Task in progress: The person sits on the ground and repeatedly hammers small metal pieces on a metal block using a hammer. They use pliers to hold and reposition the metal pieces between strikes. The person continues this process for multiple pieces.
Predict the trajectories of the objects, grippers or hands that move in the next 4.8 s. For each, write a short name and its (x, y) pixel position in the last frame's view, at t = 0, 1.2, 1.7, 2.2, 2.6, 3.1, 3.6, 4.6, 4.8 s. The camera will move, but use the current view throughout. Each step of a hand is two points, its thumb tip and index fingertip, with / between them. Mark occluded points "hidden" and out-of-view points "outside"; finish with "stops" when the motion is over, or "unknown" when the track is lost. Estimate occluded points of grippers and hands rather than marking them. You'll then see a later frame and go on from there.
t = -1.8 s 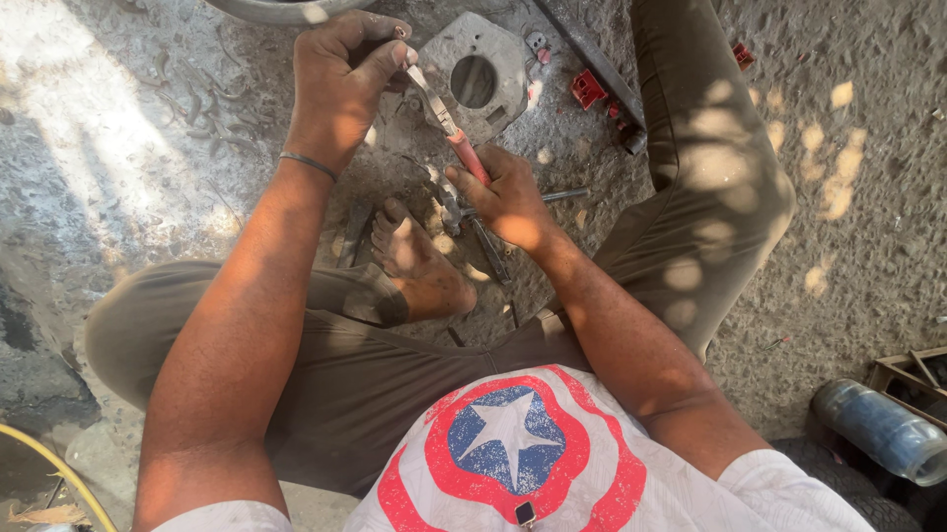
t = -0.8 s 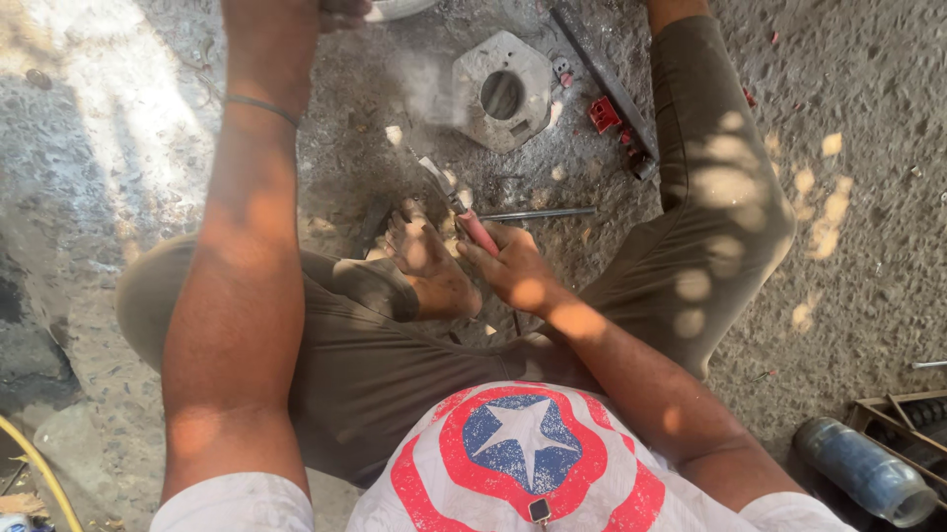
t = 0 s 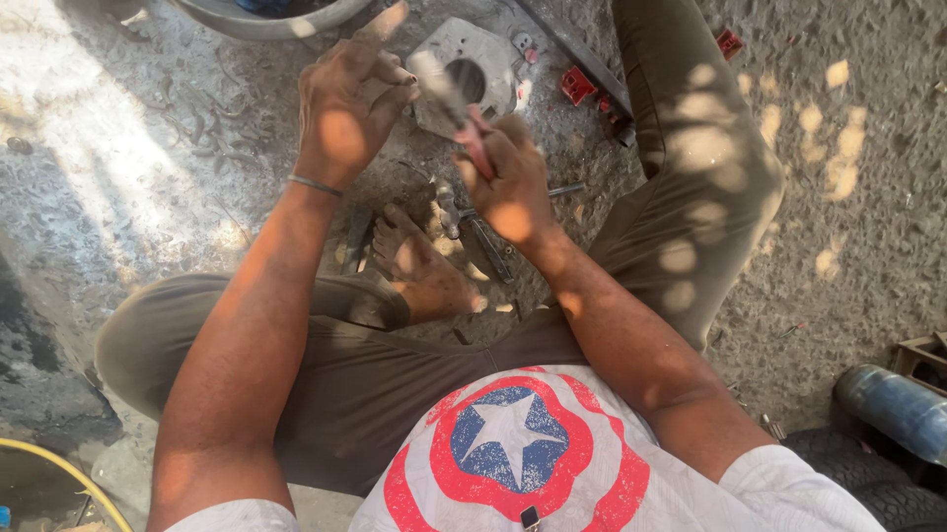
red-handled pliers: (468, 126) (498, 112) (487, 111) (462, 148) (450, 178) (441, 178) (432, 151) (440, 140) (439, 142)
small curved metal piece: hidden hidden hidden hidden hidden hidden (333, 118) (368, 104) (361, 94)
right hand: (459, 161)/(485, 162) (460, 154)/(488, 170) (475, 153)/(501, 162) (462, 184)/(483, 182) (454, 214)/(475, 208) (445, 217)/(467, 210) (439, 197)/(462, 190) (439, 188)/(471, 184) (439, 189)/(467, 185)

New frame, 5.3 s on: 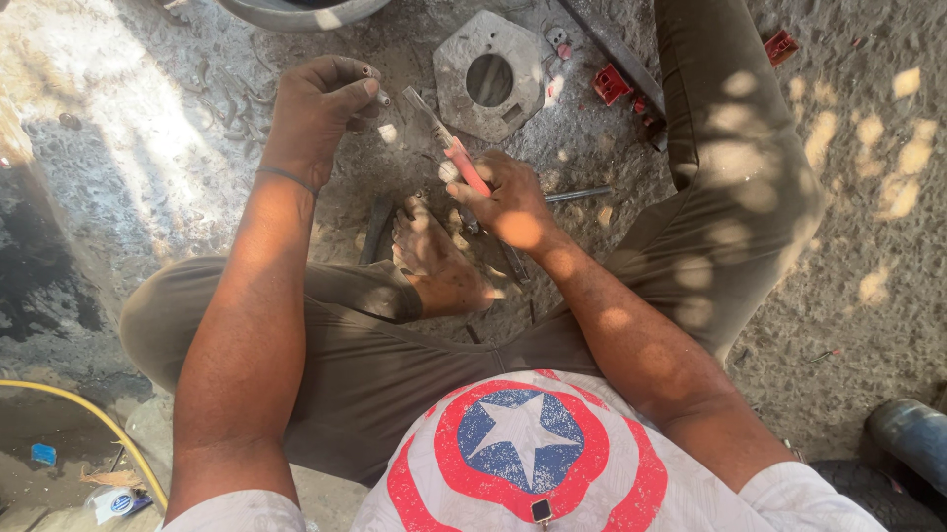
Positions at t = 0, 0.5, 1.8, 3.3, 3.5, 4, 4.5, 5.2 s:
red-handled pliers: (453, 149) (451, 155) (473, 239) stops
ball-peen hammer: (550, 198) (550, 198) (545, 217) (511, 119) (529, 113) (533, 111) (512, 122) (505, 121)
left hand: (371, 83)/(371, 82) (375, 89)/(375, 77) (450, 88)/(456, 71) (456, 93)/(453, 82) (456, 94)/(454, 89) (460, 86)/(456, 81) (457, 104)/(456, 87) (452, 101)/(451, 86)
right hand: (449, 192)/(472, 187) (452, 197)/(453, 165) (518, 222)/(517, 208) (505, 117)/(509, 147) (516, 119)/(519, 146) (522, 109)/(524, 144) (502, 127)/(516, 155) (496, 121)/(503, 149)

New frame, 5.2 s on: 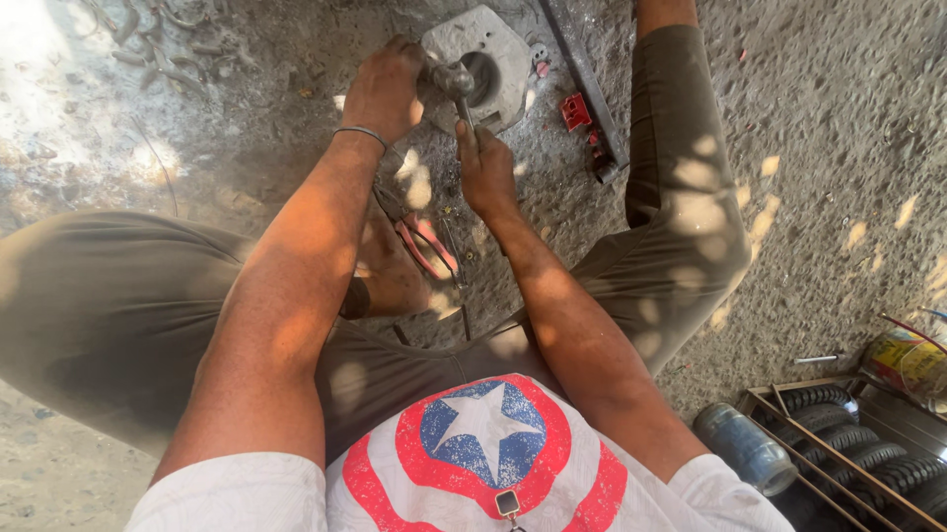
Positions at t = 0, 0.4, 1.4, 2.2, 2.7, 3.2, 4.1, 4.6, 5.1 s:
red-handled pliers: (417, 236) (417, 236) (417, 236) (417, 236) (417, 236) (417, 236) (402, 236) (406, 226) (465, 198)
ball-peen hammer: (466, 121) (457, 122) (477, 120) (495, 112) (487, 123) (513, 222) stops
small curved metal piece: hidden hidden hidden hidden hidden (439, 50) (419, 63) (420, 74) (418, 60)
left hand: (416, 87)/(417, 71) (412, 86)/(418, 71) (411, 84)/(422, 68) (421, 82)/(414, 75) (412, 58)/(409, 67) (431, 50)/(417, 47) (419, 70)/(434, 62) (426, 80)/(421, 61) (413, 66)/(420, 36)
right hand: (462, 121)/(461, 150) (464, 125)/(462, 149) (475, 125)/(472, 150) (489, 118)/(478, 150) (456, 136)/(468, 164) (437, 179)/(446, 169) (420, 243)/(425, 244) (404, 231)/(417, 235) (461, 230)/(447, 192)

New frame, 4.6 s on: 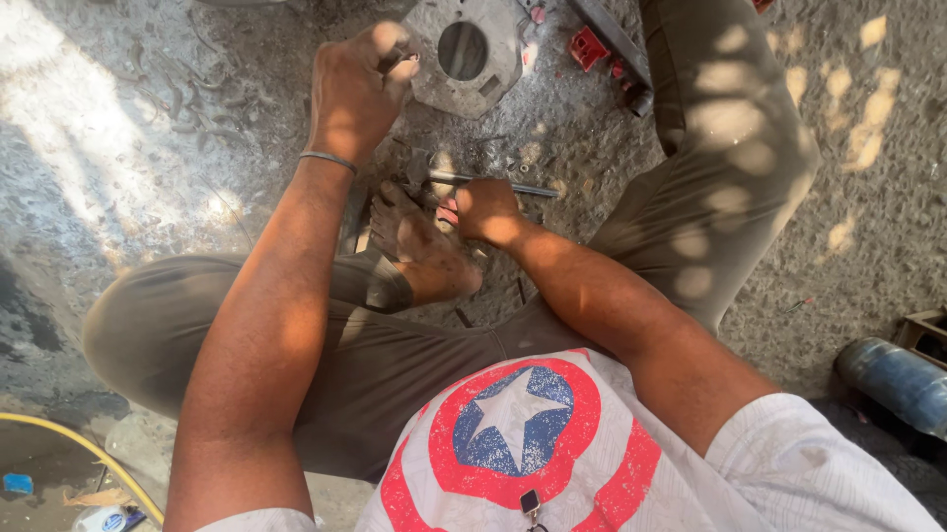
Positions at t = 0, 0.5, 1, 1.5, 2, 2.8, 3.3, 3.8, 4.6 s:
red-handled pliers: (447, 211) (473, 170) (479, 104) (478, 94) (454, 108) (449, 111) (439, 123) (439, 194) (478, 96)
small curved metal piece: (408, 61) (400, 47) (402, 47) (395, 39) (360, 31) (374, 35) (371, 31) (381, 38) (396, 50)
left hand: (416, 65)/(406, 47) (398, 55)/(394, 24) (404, 59)/(389, 1) (393, 46)/(389, 19) (350, 16)/outside (365, 24)/(374, 13) (365, 22)/(371, 15) outside (397, 51)/outside
right hand: (450, 217)/(464, 218) (486, 202)/(467, 168) (466, 122)/(487, 136) (464, 125)/(487, 137) (442, 147)/(473, 158) (446, 149)/(466, 149) (437, 161)/(465, 163) (440, 216)/(465, 215) (453, 119)/(478, 129)

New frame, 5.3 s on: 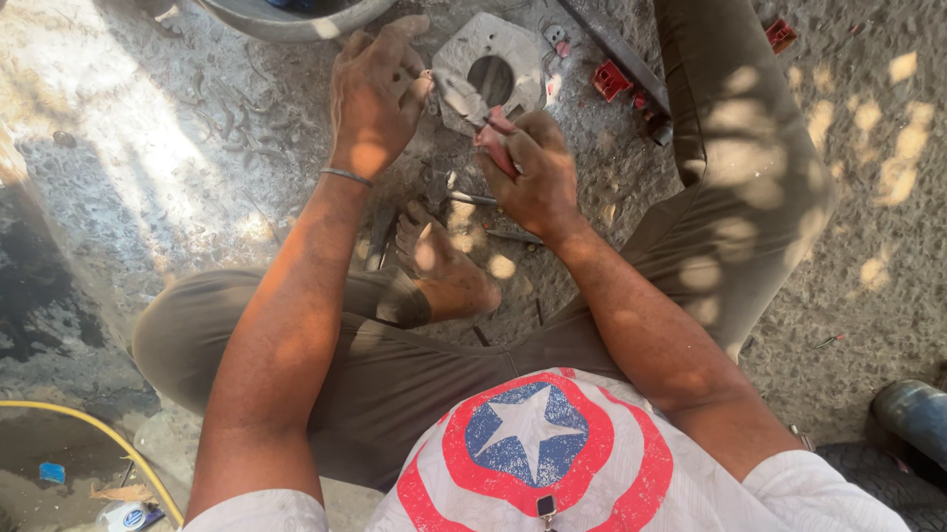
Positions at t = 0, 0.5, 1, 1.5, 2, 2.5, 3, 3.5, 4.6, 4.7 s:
red-handled pliers: (490, 129) (511, 110) (474, 195) (477, 196) (470, 186) (475, 191) (471, 184) (443, 224) stops
ball-peen hammer: (482, 201) (482, 201) (482, 201) hidden hidden hidden hidden (491, 202) (468, 118) (462, 111)
small curved metal piece: hidden hidden hidden hidden hidden (386, 102) (387, 88) (401, 95) (464, 92) (464, 93)
left hand: (425, 80)/(421, 23) (393, 26)/(372, 25) (200, 61)/(201, 61) (263, 106)/(263, 95) (353, 107)/(348, 97) (393, 109)/(382, 98) (385, 92)/(383, 67) (402, 104)/(400, 96) (457, 95)/(453, 87) (455, 97)/(453, 89)
right hand: (480, 152)/(504, 160) (501, 137)/(526, 140) (486, 222)/(504, 215) (480, 235)/(497, 225) (476, 217)/(487, 210) (482, 218)/(490, 215) (477, 213)/(487, 211) (472, 213)/(481, 203) (526, 147)/(536, 174) (521, 137)/(531, 164)

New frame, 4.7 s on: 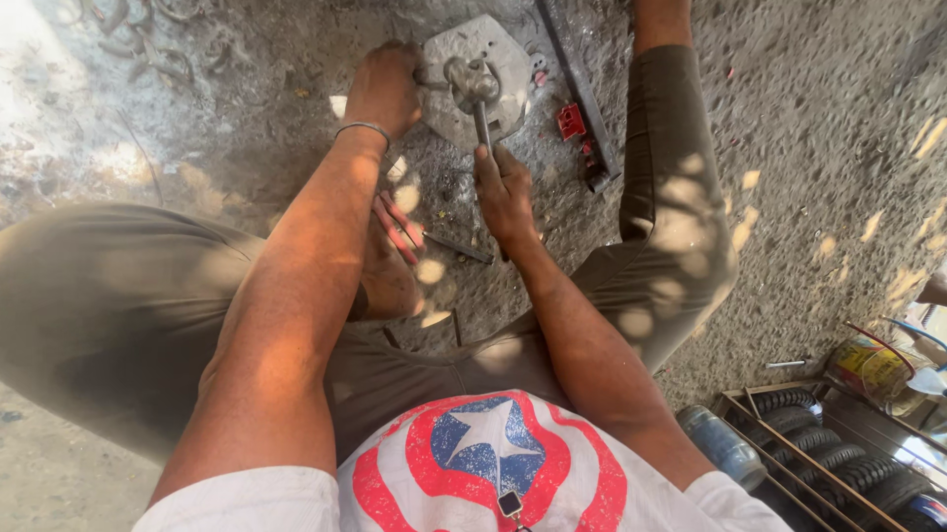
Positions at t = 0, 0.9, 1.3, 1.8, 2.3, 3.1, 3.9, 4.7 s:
ball-peen hammer: (482, 129) (490, 127) (478, 134) (469, 137) (461, 130) (478, 130) (475, 132) (480, 138)
right hand: (480, 151)/(480, 178) (490, 147)/(485, 173) (478, 146)/(476, 182) (470, 151)/(468, 178) (458, 144)/(469, 176) (475, 146)/(479, 178) stops

